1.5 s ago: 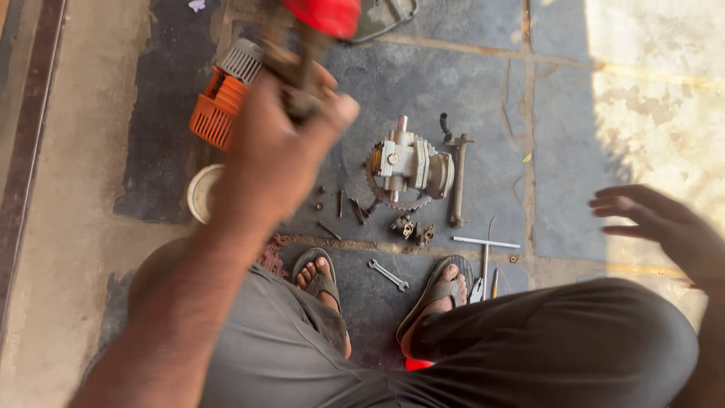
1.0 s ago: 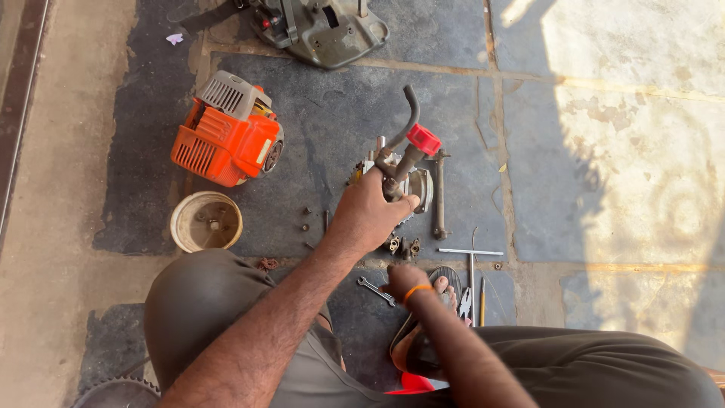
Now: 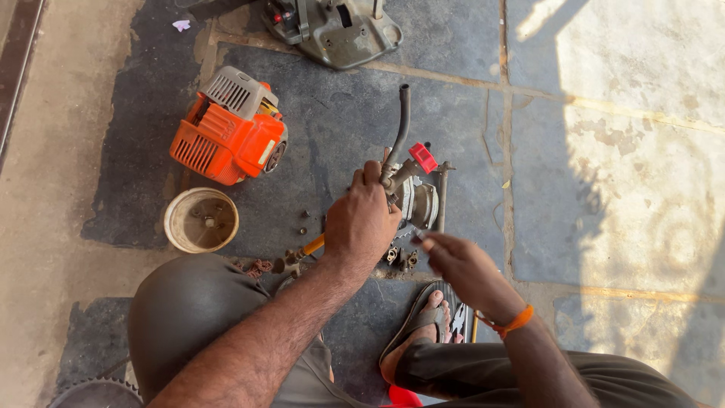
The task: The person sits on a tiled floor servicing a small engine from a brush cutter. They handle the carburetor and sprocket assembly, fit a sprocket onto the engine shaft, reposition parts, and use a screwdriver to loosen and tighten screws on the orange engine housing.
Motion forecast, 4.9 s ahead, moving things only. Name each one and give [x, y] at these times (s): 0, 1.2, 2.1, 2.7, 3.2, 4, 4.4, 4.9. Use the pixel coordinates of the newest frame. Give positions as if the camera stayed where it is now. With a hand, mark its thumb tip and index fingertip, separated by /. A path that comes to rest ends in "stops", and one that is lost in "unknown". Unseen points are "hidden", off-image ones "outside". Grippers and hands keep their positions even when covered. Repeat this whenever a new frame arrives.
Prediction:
valve assembly with red knob and hoses: [392, 187] [404, 208] [423, 223] [432, 221] [428, 218] [420, 221] [417, 221] [401, 211]
small open-ended spanner: [420, 236] [430, 223] [451, 234] hidden hidden [440, 246] [439, 252] [461, 245]
left hand: [392, 205]/[373, 181] [404, 231]/[385, 203] [425, 254]/[406, 206] [423, 201]/[416, 231] [420, 195]/[414, 237] [417, 195]/[400, 239] [412, 198]/[400, 244] [394, 186]/[385, 230]
right hand: [422, 249]/[414, 249] [415, 237]/[415, 228] [430, 234]/[429, 256] [420, 241]/[420, 261] [418, 245]/[415, 264] [400, 254]/[409, 260] [414, 252]/[413, 260] [435, 241]/[431, 237]

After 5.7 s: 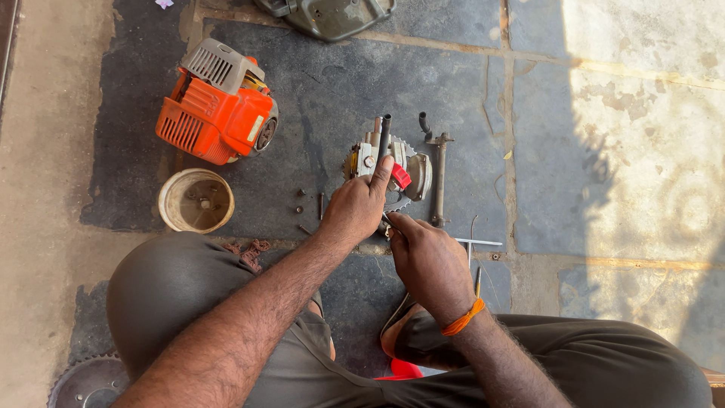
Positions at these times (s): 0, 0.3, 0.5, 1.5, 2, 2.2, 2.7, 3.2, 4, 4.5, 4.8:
valve assembly with red knob and hoses: [389, 184] [398, 189] [408, 193] [407, 196] [394, 188] [395, 186] [398, 185] [403, 226] [429, 201] [410, 187] [408, 189]
small open-ended spanner: [387, 220] hidden hidden hidden hidden [393, 224] [415, 200] hidden hidden [413, 212] [405, 217]
left hand: [385, 165]/[379, 208] [395, 173]/[386, 211] [414, 188]/[388, 220] [425, 193]/[391, 223] [416, 191]/[378, 195] [406, 172]/[385, 205] [402, 164]/[389, 204] [411, 162]/[414, 232] [420, 188]/[402, 216] [401, 163]/[388, 203] [402, 168]/[386, 204]
right hand: [392, 232]/[390, 216] [389, 235]/[394, 226] [389, 241]/[393, 235] [373, 252]/[388, 245] [379, 239]/[386, 238] [393, 235]/[407, 239] [415, 227]/[423, 229] [425, 219]/[445, 183] [472, 178]/[466, 194] [418, 228]/[415, 215] [403, 230]/[408, 215]

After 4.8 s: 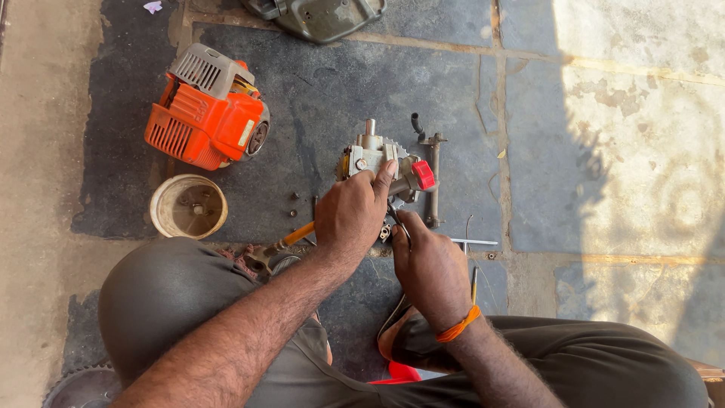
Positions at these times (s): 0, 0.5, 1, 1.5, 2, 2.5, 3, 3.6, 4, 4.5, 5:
valve assembly with red knob and hoses: [399, 188] [402, 190] [407, 193] [409, 192] [413, 190] [407, 184] [390, 204] [388, 195] [380, 186] [388, 200] [397, 193]
small open-ended spanner: [397, 216] [395, 211] hidden hidden hidden hidden hidden [401, 206] [364, 269] [375, 276] [375, 276]
T-handle socket wrench: [466, 252] [466, 252] [466, 252] [466, 252] [466, 252] [466, 252] [466, 252] [466, 252] [466, 252] [455, 252] [453, 243]
left hand: [392, 167]/[378, 203] [395, 173]/[379, 208] [400, 181]/[380, 209] [406, 187]/[381, 209] [409, 181]/[380, 211] [409, 174]/[377, 199] [406, 221]/[381, 221] [390, 218]/[372, 204] [389, 206]/[369, 193] [393, 225]/[377, 214] [404, 219]/[387, 198]
right hand: [394, 229]/[400, 214] [394, 233]/[402, 219] [394, 230]/[401, 226] [392, 229]/[401, 231] [391, 221]/[395, 234] [390, 217]/[396, 217] [394, 232]/[401, 231] [397, 230]/[405, 230] [362, 274]/[368, 273] [457, 253]/[472, 253] [458, 256]/[465, 258]

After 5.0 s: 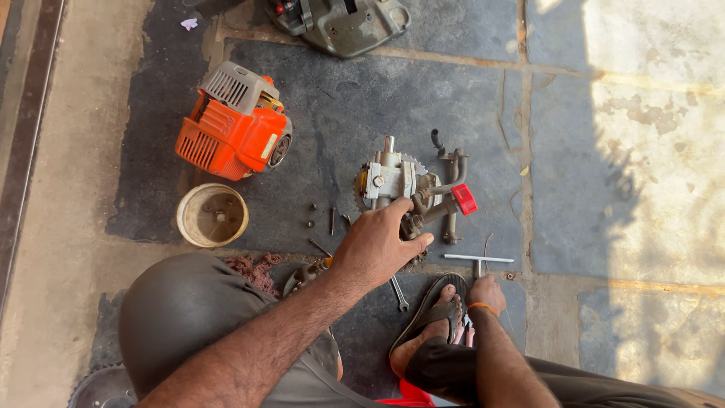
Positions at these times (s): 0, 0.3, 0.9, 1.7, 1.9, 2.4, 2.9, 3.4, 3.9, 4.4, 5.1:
valve assembly with red knob and hoses: [421, 214] [414, 206] [422, 237] [412, 217] [410, 221] [402, 226] [409, 228] [416, 236] [421, 243] [350, 181] [301, 171]
T-handle socket wrench: [479, 272] [506, 263] [630, 239] [584, 191] [575, 182] [566, 184] [568, 193] [573, 205] [578, 205] [554, 241] [481, 289]
left hand: [427, 240]/[410, 219] [421, 225]/[405, 208] [429, 254]/[415, 238] [427, 238]/[408, 224] [428, 238]/[400, 230] [399, 205]/[402, 237] [401, 206]/[404, 238] [413, 213]/[398, 258] [419, 223]/[411, 260] [383, 176]/[383, 209] [373, 167]/[360, 177]
right hand: [480, 275]/[487, 278] [496, 259]/[508, 262] outside unknown

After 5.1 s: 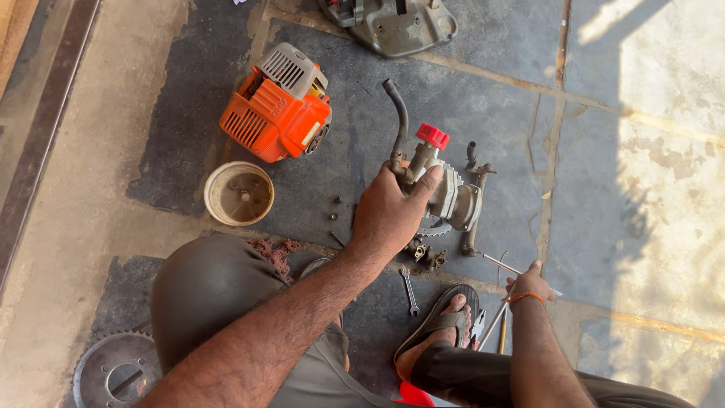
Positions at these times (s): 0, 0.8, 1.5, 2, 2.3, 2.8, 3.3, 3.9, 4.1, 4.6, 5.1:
valve assembly with red knob and hoses: [411, 170] [185, 75] [304, 209] [297, 209] [271, 234] stops
T-handle socket wrench: [503, 306] [488, 313] stops
silver pump gearbox with clutch drum: [447, 198] [447, 198] [447, 198] [447, 198] [447, 198] [435, 192] [435, 190] [440, 195] [437, 198] stops
left hand: [439, 173]/[415, 180] [360, 86]/[347, 86] [306, 215]/[296, 208] [311, 220]/[299, 210] [301, 130]/[304, 133] [413, 63]/[412, 76] [442, 120]/[418, 113] [454, 141]/[428, 123] [452, 143]/[425, 123] [441, 145]/[414, 122] [442, 156]/[415, 131]
right hand: [540, 252]/[548, 289] [642, 183]/[626, 174] [596, 279]/[601, 259] [580, 262]/[587, 244] [530, 218]/[537, 204] [464, 181]/[456, 193] [458, 180]/[450, 190] [447, 191]/[456, 191] [438, 206]/[455, 187] [422, 202]/[449, 173] [428, 216]/[443, 172]

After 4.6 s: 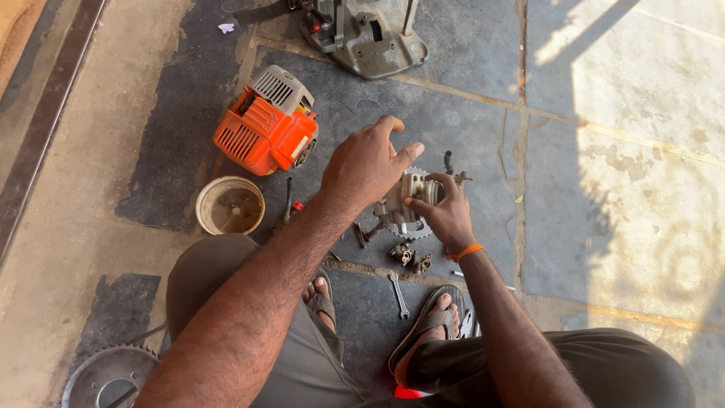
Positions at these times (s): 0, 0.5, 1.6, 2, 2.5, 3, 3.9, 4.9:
silver pump gearbox with clutch drum: [412, 197] [416, 196] [427, 195] [426, 191] [430, 174] [425, 174] [429, 195] [432, 197]
left hand: [421, 148]/[396, 131] [422, 157]/[398, 138] [433, 191]/[411, 166] [433, 188]/[413, 162] [438, 181]/[412, 157] [436, 181]/[411, 155] [428, 200]/[409, 169] [436, 228]/[425, 171]
right hand: [408, 204]/[430, 178] [414, 216]/[425, 176] [438, 230]/[436, 168] [412, 216]/[444, 175] [423, 190]/[460, 171] [413, 197]/[442, 164] [447, 195]/[455, 183] [454, 198]/[464, 189]

